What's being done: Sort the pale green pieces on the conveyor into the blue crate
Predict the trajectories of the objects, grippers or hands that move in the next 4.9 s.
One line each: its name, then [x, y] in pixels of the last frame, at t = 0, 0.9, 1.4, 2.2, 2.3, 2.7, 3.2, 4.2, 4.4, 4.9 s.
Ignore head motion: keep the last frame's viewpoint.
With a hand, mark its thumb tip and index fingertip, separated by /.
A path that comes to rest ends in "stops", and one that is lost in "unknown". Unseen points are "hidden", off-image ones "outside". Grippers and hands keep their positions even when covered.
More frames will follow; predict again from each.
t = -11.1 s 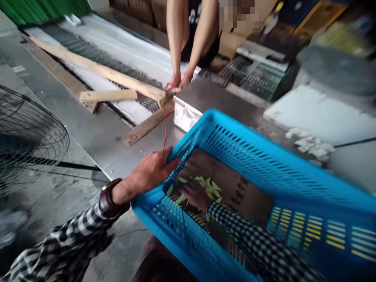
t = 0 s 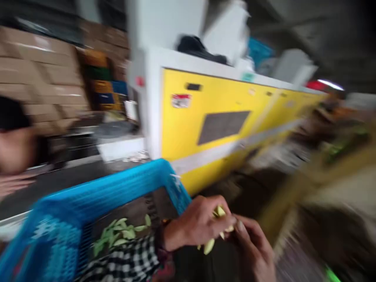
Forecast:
bunch of pale green pieces: [216, 227] hidden hidden hidden hidden hidden outside outside outside outside

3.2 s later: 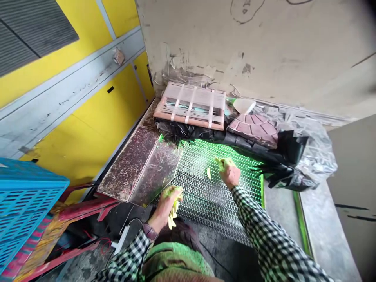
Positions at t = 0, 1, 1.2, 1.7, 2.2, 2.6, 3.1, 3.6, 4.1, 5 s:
bunch of pale green pieces: [173, 207] [186, 199] [190, 198] [191, 205] [191, 203] [191, 204] [188, 206] [193, 205] stops
pale green leaf-shaped piece: hidden [203, 193] [209, 196] [222, 185] [222, 185] [222, 185] hidden hidden hidden hidden
pale green leaf-shaped piece: hidden hidden hidden hidden hidden hidden [205, 196] [207, 193] [218, 183] [218, 183]
left hand: [183, 188]/[181, 194] [198, 181]/[197, 185] [202, 190]/[200, 194] [202, 205]/[203, 188] [198, 196]/[200, 190] [198, 194]/[198, 192] [201, 194]/[198, 195] [203, 198]/[203, 199] [203, 203]/[203, 202] [195, 198]/[197, 195]
right hand: [220, 162]/[218, 163] [207, 192]/[207, 196] [211, 192]/[211, 195] [207, 198]/[204, 199] [200, 192]/[201, 195] [201, 194]/[202, 196] [210, 196]/[212, 195] [213, 193]/[213, 192] [209, 196]/[209, 200] [216, 194]/[216, 198]

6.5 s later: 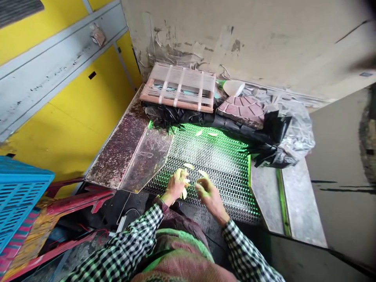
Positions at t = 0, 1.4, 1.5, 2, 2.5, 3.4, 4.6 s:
bunch of pale green pieces: [184, 186] [170, 191] [171, 190] [182, 176] [188, 182] [185, 190] [187, 185]
left hand: [187, 171]/[188, 176] [174, 172]/[175, 177] [175, 171]/[176, 175] [179, 164]/[181, 168] [190, 174]/[190, 175] [192, 184]/[192, 186] [189, 179]/[191, 181]
right hand: [198, 183]/[198, 185] [205, 165]/[203, 166] [206, 170]/[204, 169] [191, 179]/[191, 182] [199, 179]/[198, 181] [194, 185]/[194, 191] [193, 187]/[195, 193]

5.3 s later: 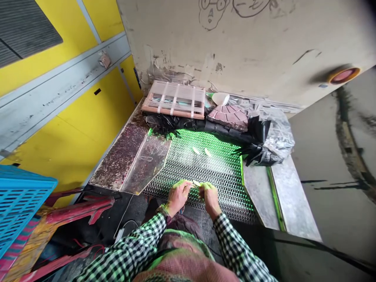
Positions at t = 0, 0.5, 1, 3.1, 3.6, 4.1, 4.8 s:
left hand: [190, 184]/[193, 185] [184, 182]/[185, 178] [188, 181]/[188, 178] outside outside outside outside
right hand: [202, 183]/[201, 189] [193, 185]/[195, 189] [202, 178]/[203, 184] unknown

